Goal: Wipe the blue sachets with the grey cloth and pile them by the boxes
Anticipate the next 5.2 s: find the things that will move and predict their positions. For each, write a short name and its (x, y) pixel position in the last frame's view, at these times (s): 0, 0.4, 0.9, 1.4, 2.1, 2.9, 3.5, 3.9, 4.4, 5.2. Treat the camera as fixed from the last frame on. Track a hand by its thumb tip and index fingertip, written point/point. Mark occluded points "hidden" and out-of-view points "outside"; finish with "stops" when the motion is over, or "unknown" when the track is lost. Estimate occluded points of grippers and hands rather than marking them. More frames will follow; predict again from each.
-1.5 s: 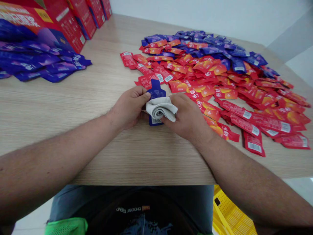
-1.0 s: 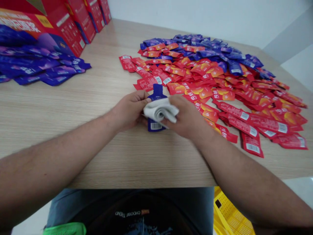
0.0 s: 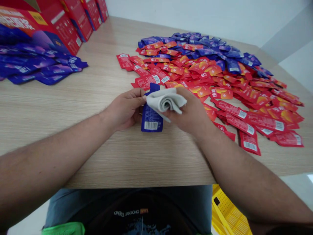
folded grey cloth: (166, 102) (156, 122) (184, 92) (173, 106) (165, 109) (140, 105) (139, 106) (138, 107) stops
blue sachet: (153, 110) (151, 105) (147, 106) outside outside hidden hidden hidden hidden hidden
left hand: (151, 99)/(147, 100) (149, 98)/(145, 99) (144, 95)/(139, 100) outside (26, 47)/(21, 41) (140, 99)/(140, 97) (139, 98)/(140, 99) (139, 99)/(139, 102) (138, 100)/(138, 104) (139, 99)/(138, 105)
right hand: (157, 112)/(156, 104) (153, 127)/(153, 121) (170, 95)/(170, 89) (165, 109)/(163, 100) (161, 113)/(160, 108) (154, 110)/(160, 92) (215, 51)/(223, 29) (206, 66)/(212, 42) (201, 65)/(207, 48) unknown

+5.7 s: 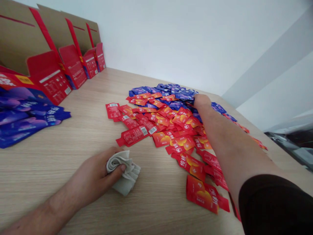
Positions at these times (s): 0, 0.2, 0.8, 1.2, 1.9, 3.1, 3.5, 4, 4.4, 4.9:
folded grey cloth: (124, 172) (124, 170) (120, 157) (105, 136) (111, 140) (110, 147) (110, 147) (112, 148) (113, 150) (116, 151)
bunch of blue sachets: (194, 99) (199, 100) (200, 92) (145, 171) (148, 185) (156, 177) stops
left hand: (125, 164)/(126, 163) (125, 163)/(127, 161) (119, 153)/(120, 147) (100, 136)/(100, 130) (106, 139)/(105, 133) (109, 142)/(108, 140) (109, 143)/(109, 140) (111, 144)/(111, 141) (111, 145)/(112, 142) (110, 147)/(114, 144)
right hand: (192, 102)/(193, 99) (202, 99)/(199, 97) (220, 98)/(210, 90) (159, 173)/(149, 160) outside (165, 99)/(165, 99) (164, 93)/(162, 93) (156, 101)/(156, 96) (147, 99)/(149, 93) (130, 97)/(136, 90)

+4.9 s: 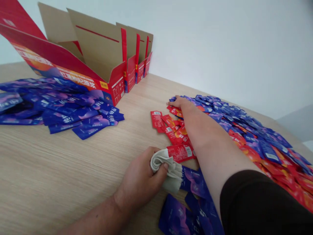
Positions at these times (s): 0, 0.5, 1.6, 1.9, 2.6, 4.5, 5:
small bunch of blue sachets: (175, 99) (174, 99) (198, 95) (220, 146) (220, 203) hidden hidden
blue sachet: hidden hidden hidden hidden (183, 107) hidden (175, 97)
right hand: (168, 104)/(174, 97) (174, 103)/(176, 100) (198, 99)/(198, 95) (217, 149)/(209, 138) (270, 193)/(246, 160) unknown

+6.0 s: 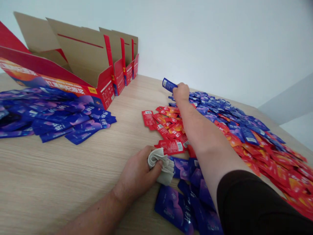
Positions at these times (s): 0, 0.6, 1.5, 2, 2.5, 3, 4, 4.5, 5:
folded grey cloth: (162, 165) (160, 162) (161, 165) (161, 162) (159, 159) (157, 155) (160, 158) (210, 193) (210, 187)
blue sachet: (170, 86) (204, 184) (185, 174) (185, 174) (185, 174) (185, 174) hidden hidden hidden
blue sachet: hidden hidden (172, 98) (201, 91) (247, 155) (237, 162) (201, 201) hidden hidden
left hand: (158, 160)/(159, 157) (159, 157)/(158, 153) (159, 160)/(159, 158) (160, 158)/(159, 155) (161, 157)/(157, 150) (159, 155)/(154, 148) (161, 158)/(156, 148) (213, 187)/(195, 166) (204, 204)/(198, 185)
right hand: (177, 89)/(177, 88) (216, 167)/(211, 166) (168, 103)/(171, 100) (213, 90)/(209, 90) (268, 163)/(265, 164) (254, 167)/(251, 168) (226, 207)/(219, 202) (257, 234)/(210, 176) (216, 200)/(220, 161)

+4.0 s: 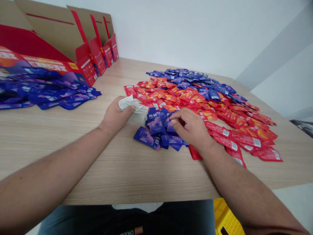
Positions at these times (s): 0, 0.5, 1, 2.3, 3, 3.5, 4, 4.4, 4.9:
folded grey cloth: (134, 109) (161, 114) (165, 116) (169, 121) (184, 116) (177, 119) (168, 126) (167, 128) (165, 132)
left hand: (133, 107)/(131, 103) (161, 108)/(156, 105) (160, 124)/(157, 116) (155, 123)/(162, 121) (149, 116)/(153, 109) (157, 122)/(148, 111) unknown
right hand: (172, 121)/(170, 121) (175, 117)/(165, 109) (167, 120)/(175, 103) unknown

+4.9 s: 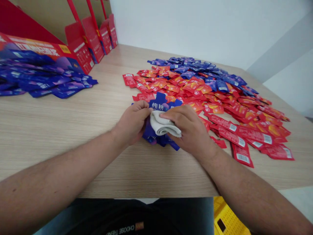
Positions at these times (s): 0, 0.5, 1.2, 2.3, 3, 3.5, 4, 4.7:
folded grey cloth: (165, 124) (173, 117) (167, 123) (177, 112) (159, 129) (185, 105) (177, 115) (180, 112)
blue sachet: (156, 113) (157, 115) (159, 116) (159, 125) (159, 113) (164, 123) (158, 120) hidden
left hand: (157, 112)/(149, 112) (156, 111)/(149, 111) (158, 112)/(151, 112) (162, 118)/(156, 116) (156, 110)/(149, 111) (165, 119)/(157, 118) (167, 112)/(162, 114) unknown
right hand: (166, 125)/(161, 117) (163, 123)/(161, 116) (164, 120)/(166, 113) (172, 112)/(173, 104) (155, 131)/(156, 120) (177, 107)/(179, 99) (173, 113)/(169, 109) (171, 113)/(173, 110)

